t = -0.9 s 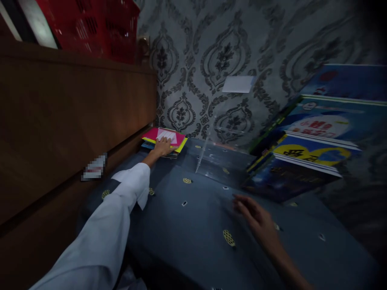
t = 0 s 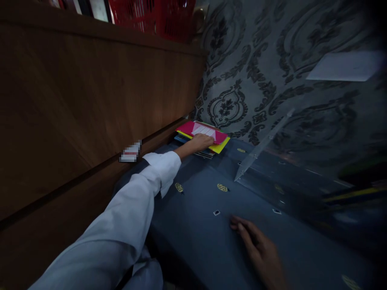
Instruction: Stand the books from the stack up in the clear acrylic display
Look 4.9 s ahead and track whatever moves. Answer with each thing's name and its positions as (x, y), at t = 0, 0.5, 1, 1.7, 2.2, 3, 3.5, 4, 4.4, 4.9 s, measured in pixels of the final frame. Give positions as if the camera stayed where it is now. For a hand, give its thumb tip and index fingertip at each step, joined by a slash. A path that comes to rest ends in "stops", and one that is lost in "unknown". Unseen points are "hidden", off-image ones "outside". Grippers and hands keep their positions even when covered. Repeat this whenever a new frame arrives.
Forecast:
pink picture book: (203, 132) (207, 164) (206, 203) stops
left hand: (208, 142)/(210, 143) (194, 184)/(207, 180) (173, 206)/(198, 212) (189, 179)/(197, 176) (196, 175)/(203, 171) (196, 176)/(202, 171) (201, 179)/(204, 173) (202, 181)/(210, 176) (202, 184)/(211, 181) (198, 198)/(211, 199)
right hand: (237, 224)/(231, 219) (244, 224)/(237, 217) (233, 229)/(222, 222) (230, 237)/(219, 232) (207, 193)/(201, 184) (220, 189)/(220, 181) (227, 190)/(224, 179) (225, 191)/(221, 180) stops

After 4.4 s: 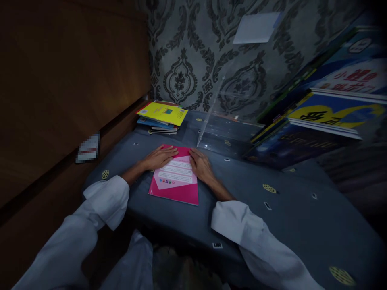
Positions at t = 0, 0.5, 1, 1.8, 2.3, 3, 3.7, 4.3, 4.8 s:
left hand: (171, 159)/(179, 153) (170, 172)/(180, 168) (166, 188)/(177, 185) (166, 153)/(168, 146) (175, 154)/(178, 148) (195, 157)/(199, 152) (195, 172)/(200, 166) (178, 164)/(184, 159) (162, 152)/(170, 148)
right hand: (190, 158)/(186, 151) (190, 158)/(187, 151) (190, 158)/(187, 151) (193, 158)/(189, 152) (194, 158)/(189, 150) (197, 158)/(198, 143) (202, 173)/(195, 160) (194, 186)/(187, 175) (167, 166)/(162, 159)

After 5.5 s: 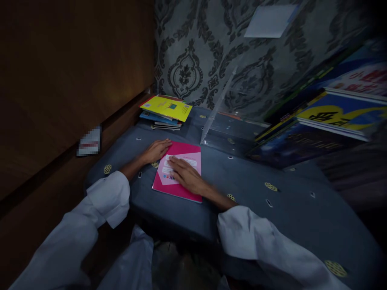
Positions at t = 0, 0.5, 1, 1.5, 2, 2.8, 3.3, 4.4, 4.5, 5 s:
left hand: (168, 148)/(173, 144) (168, 148)/(173, 145) (167, 149)/(173, 144) (168, 165)/(171, 153) (170, 177)/(172, 162) (186, 155)/(186, 145) (196, 156)/(199, 147) (200, 200)/(212, 192) stops
right hand: (170, 173)/(165, 162) (192, 159)/(192, 149) (194, 201)/(194, 178) (195, 201)/(193, 180) (202, 197)/(198, 181) (202, 197)/(199, 181) (203, 198)/(200, 181) (203, 196)/(206, 174) (203, 198)/(204, 176) (204, 197)/(203, 177)

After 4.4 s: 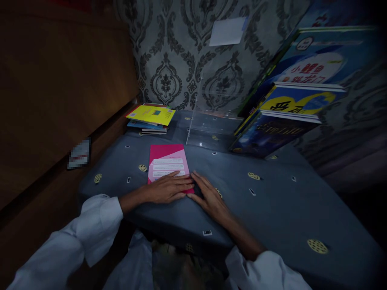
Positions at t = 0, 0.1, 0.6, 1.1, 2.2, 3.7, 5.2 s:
pink picture book: (169, 168) (169, 168) (168, 167) (169, 170) (171, 172) (168, 170) (171, 188)
left hand: (186, 197)/(196, 188) (186, 197)/(195, 188) (186, 197)/(195, 187) (160, 163)/(164, 155) (149, 152)/(155, 145) (153, 156)/(157, 150) (146, 223)/(157, 210)
right hand: (189, 193)/(189, 172) (189, 195)/(188, 173) (190, 193)/(186, 175) (190, 193)/(185, 178) (154, 162)/(149, 155) (190, 196)/(179, 184) (191, 233)/(184, 216)

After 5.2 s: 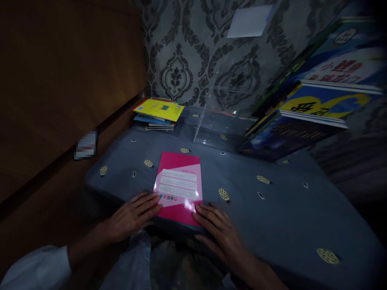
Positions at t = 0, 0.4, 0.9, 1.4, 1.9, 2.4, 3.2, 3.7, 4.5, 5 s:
pink picture book: (178, 185) (183, 196) (202, 161) (178, 169) stops
left hand: (151, 218)/(162, 206) (150, 216)/(166, 210) (168, 150)/(172, 146) (161, 137)/(161, 137) (160, 151)/(162, 150) (174, 151)/(178, 150) (184, 151)/(195, 148) (183, 151)/(194, 146) (173, 156)/(176, 147) (173, 156)/(176, 148)
right hand: (197, 232)/(190, 214) (210, 232)/(199, 216) (209, 176)/(203, 175) (199, 179)/(197, 171) (194, 179)/(189, 168) (193, 180)/(188, 169) (192, 162)/(187, 154) (192, 155)/(188, 149) (192, 156)/(188, 148) (191, 165)/(187, 156)

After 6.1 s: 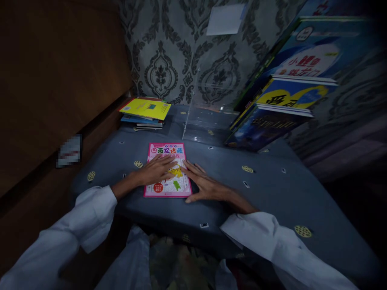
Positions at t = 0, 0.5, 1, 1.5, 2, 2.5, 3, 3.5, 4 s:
left hand: (173, 176)/(178, 164) (174, 196)/(183, 174) (155, 155)/(157, 147) (149, 175)/(156, 167) (155, 204)/(165, 189) (183, 203)/(192, 187) (182, 169)/(186, 165) (171, 147)/(175, 143) (168, 145)/(171, 134)
right hand: (186, 203)/(179, 166) (185, 193)/(179, 169) (184, 188)/(179, 170) unknown

